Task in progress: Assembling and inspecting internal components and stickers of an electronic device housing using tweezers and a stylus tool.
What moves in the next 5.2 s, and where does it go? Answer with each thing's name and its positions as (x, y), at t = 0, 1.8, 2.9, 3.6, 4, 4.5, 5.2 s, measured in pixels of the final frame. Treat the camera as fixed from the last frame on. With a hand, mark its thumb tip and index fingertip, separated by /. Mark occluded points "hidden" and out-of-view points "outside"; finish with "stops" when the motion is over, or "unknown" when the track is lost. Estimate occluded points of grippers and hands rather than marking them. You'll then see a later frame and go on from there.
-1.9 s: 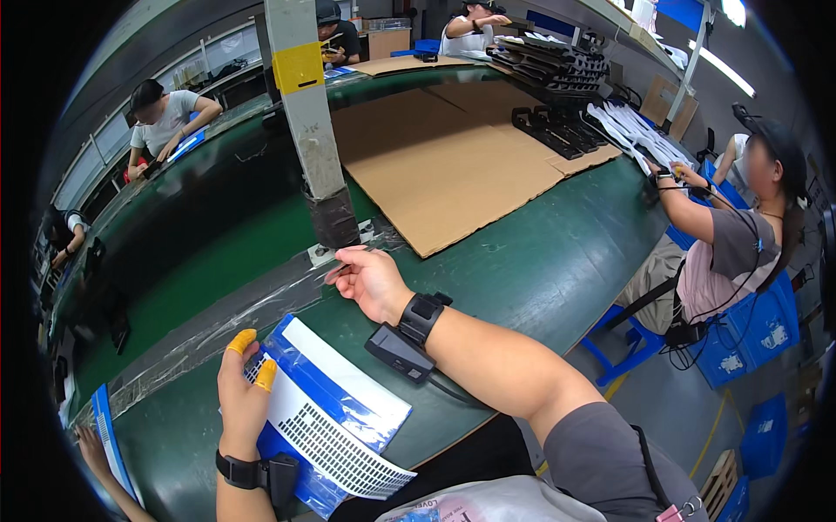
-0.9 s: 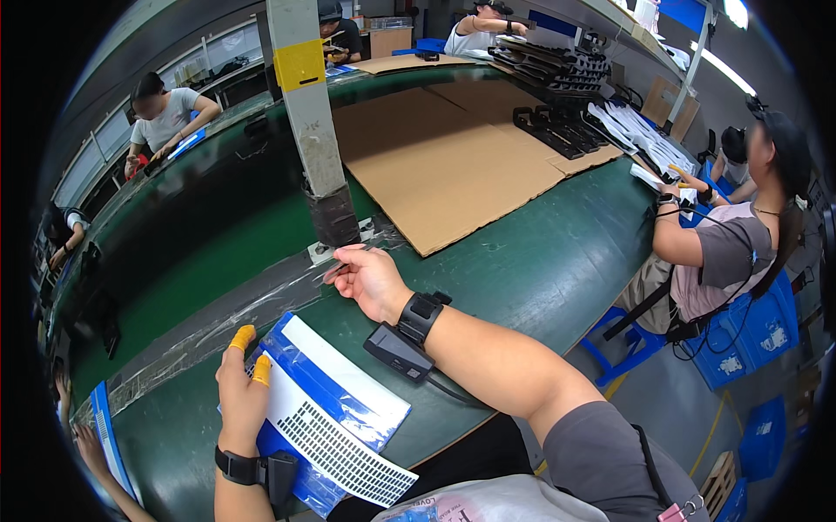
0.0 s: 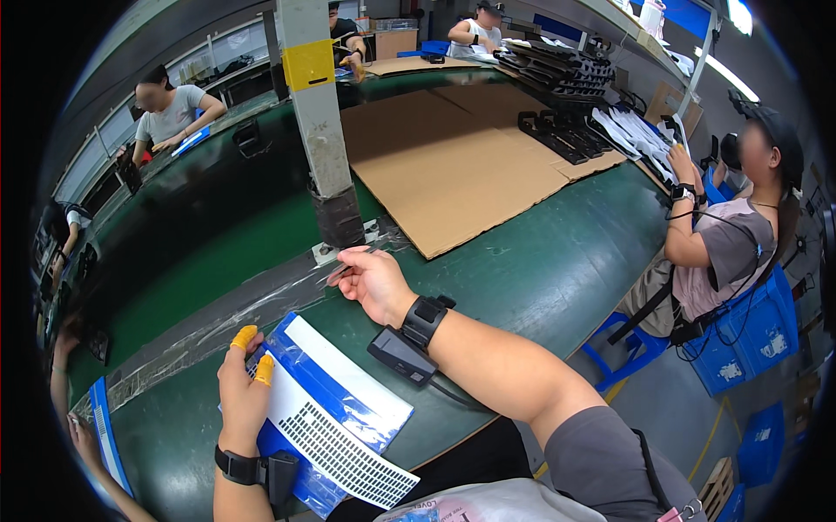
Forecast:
left hand: (265, 362)/(253, 332) (248, 378)/(220, 367) (274, 366)/(263, 349) (275, 372)/(262, 359) (269, 377)/(259, 356) stops
right hand: (344, 252)/(342, 256) outside (512, 410)/(507, 411) (444, 434)/(441, 432) (459, 435)/(458, 432) (444, 433)/(444, 428) (472, 413)/(475, 406)

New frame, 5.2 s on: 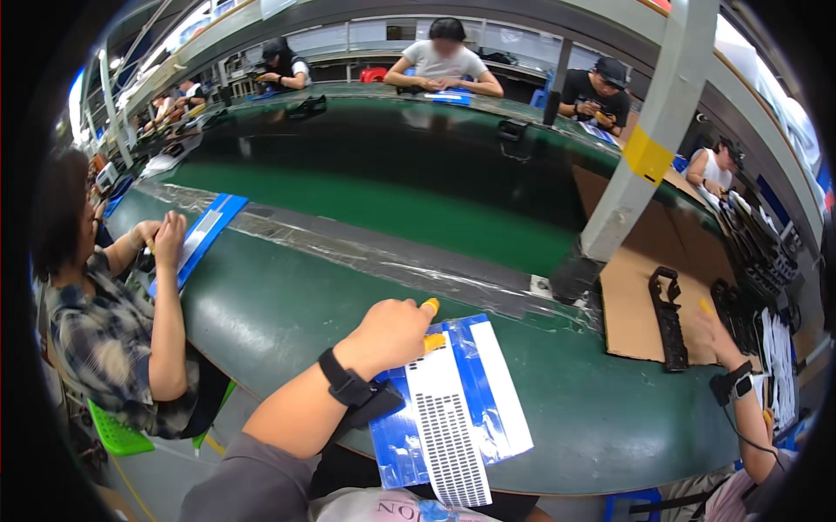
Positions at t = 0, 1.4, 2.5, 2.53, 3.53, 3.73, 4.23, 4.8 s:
metal tweezers: hidden hidden (507, 339) (505, 341) (501, 343) (505, 343) (502, 340) (521, 354)
black plastic device housing: (669, 317) (646, 412) (401, 237) (400, 238) (426, 254) (426, 257) (424, 257) (479, 310)
left hand: (432, 340)/(426, 312) (496, 408)/(521, 399) (367, 228)/(377, 216) (367, 228)/(377, 216) (397, 243)/(398, 224) (399, 245)/(400, 226) (404, 248)/(405, 228) (444, 300)/(462, 279)
right hand: (507, 478)/(512, 475) (664, 478)/(672, 469) (478, 336)/(472, 327) (478, 338)/(473, 329) (482, 343)/(485, 338) (485, 343)/(491, 341) (494, 340)/(497, 333) (508, 359)/(513, 339)

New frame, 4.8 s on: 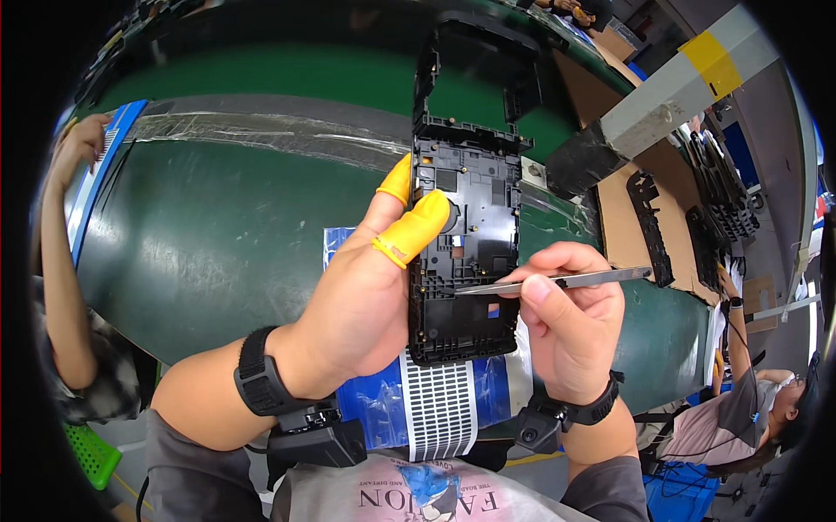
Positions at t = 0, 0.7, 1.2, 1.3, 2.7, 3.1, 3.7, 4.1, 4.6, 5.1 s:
metal tweezers: (554, 282) (553, 278) (499, 258) (493, 255) (552, 267) (550, 266) (549, 266) (547, 266) (628, 247) (690, 310)
black plastic device housing: (468, 202) (470, 199) (338, 97) (342, 109) (514, 240) (515, 239) (517, 240) (514, 238) (502, 214) (590, 120)
left hand: (433, 188)/(450, 154) (458, 277)/(444, 152) (315, 85)/(326, 61) (308, 86)/(329, 72) (438, 210)/(470, 196) (438, 211)/(469, 195) (437, 209)/(466, 195) (433, 209)/(462, 195) (442, 214)/(452, 178) (589, 246)/(596, 233)
right hand: (535, 289)/(537, 256) (529, 284)/(532, 256) (465, 258)/(464, 249) (458, 259)/(457, 250) (524, 268)/(525, 242) (523, 266)/(522, 243) (522, 266)/(521, 242) (521, 264)/(518, 242) (609, 234)/(605, 219) (689, 307)/(688, 289)

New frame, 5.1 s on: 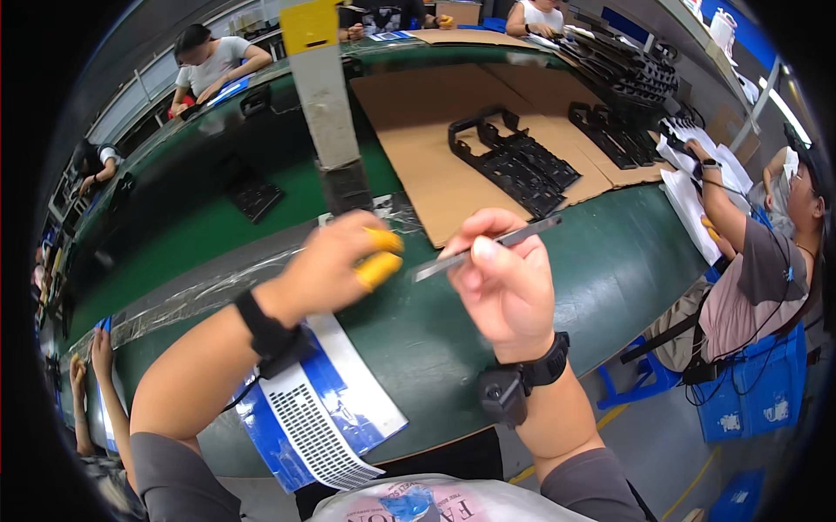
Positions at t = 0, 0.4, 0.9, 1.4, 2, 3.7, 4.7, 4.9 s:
metal tweezers: (487, 249) (497, 251) (434, 306) (350, 427) (290, 322) (289, 334) (290, 320) (291, 319)
black plastic device housing: (507, 167) (501, 180) (489, 197) (305, 329) (181, 298) (240, 319) (162, 311) (157, 312)
left hand: (384, 253)/(388, 235) (491, 176)/(478, 174) (469, 203)/(458, 197) (258, 352)/(265, 295) (174, 302)/(170, 281) (225, 335)/(231, 300) (144, 310)/(150, 288) (142, 311)/(145, 290)
right hand: (478, 248)/(468, 229) (492, 258)/(474, 236) (429, 331)/(411, 313) (358, 452)/(339, 430) (274, 337)/(276, 328) (279, 344)/(278, 332) (274, 335)/(274, 326) (275, 335)/(274, 326)

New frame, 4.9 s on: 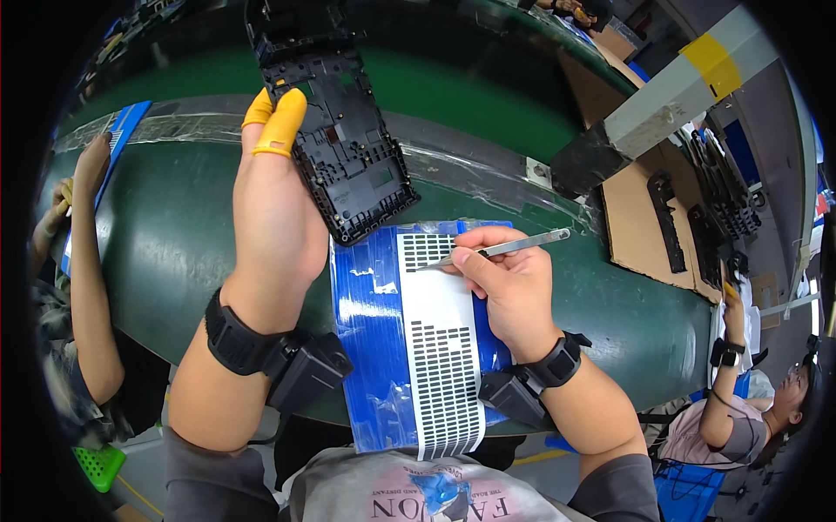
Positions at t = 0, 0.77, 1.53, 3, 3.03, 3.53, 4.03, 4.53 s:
metal tweezers: (496, 249) (557, 280) (549, 280) (750, 301) (751, 305) (728, 317) (656, 287) (504, 248)
black plastic device housing: (330, 120) (475, 245) hidden (340, 61) stops
black plastic device housing: (667, 222) (667, 222) (667, 222) (667, 222) (667, 222) (647, 245) (446, 120) (356, 121)
left hand: (289, 101)/(307, 79) (454, 238)/(469, 212) unknown
right hand: (460, 254)/(459, 242) (537, 282)/(536, 261) (531, 282)/(531, 262) (755, 300)/(759, 277) (755, 304)/(759, 283) (731, 319)/(733, 299) (634, 296)/(632, 275) (470, 250)/(470, 238)

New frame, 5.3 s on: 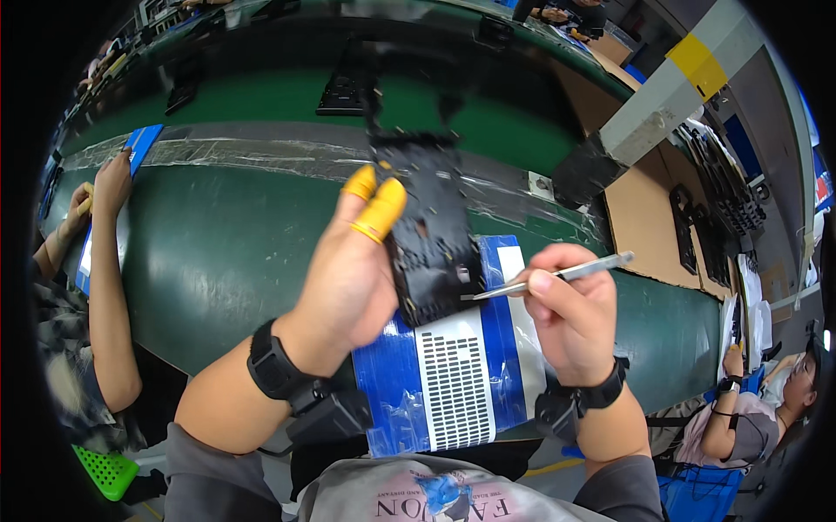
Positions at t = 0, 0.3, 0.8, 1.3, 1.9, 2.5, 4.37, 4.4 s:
metal tweezers: (549, 278) (540, 291) (537, 289) (538, 289) (507, 250) (519, 253) (543, 277) (542, 277)
black plastic device housing: (423, 196) (460, 229) (458, 229) (459, 229) (341, 135) (329, 150) (467, 244) (468, 244)
left hand: (390, 184)/(406, 163) (424, 217)/(445, 197) (422, 218)/(441, 196) (441, 240)/(442, 199) (351, 160)/(325, 110) (287, 133)/(308, 120) (459, 284)/(451, 218) (459, 286)/(451, 215)
right hand: (532, 280)/(530, 259) (515, 295)/(516, 274) (511, 291)/(511, 273) (511, 292)/(512, 274) (475, 253)/(475, 245) (488, 254)/(488, 241) (511, 280)/(511, 263) (512, 279)/(511, 262)

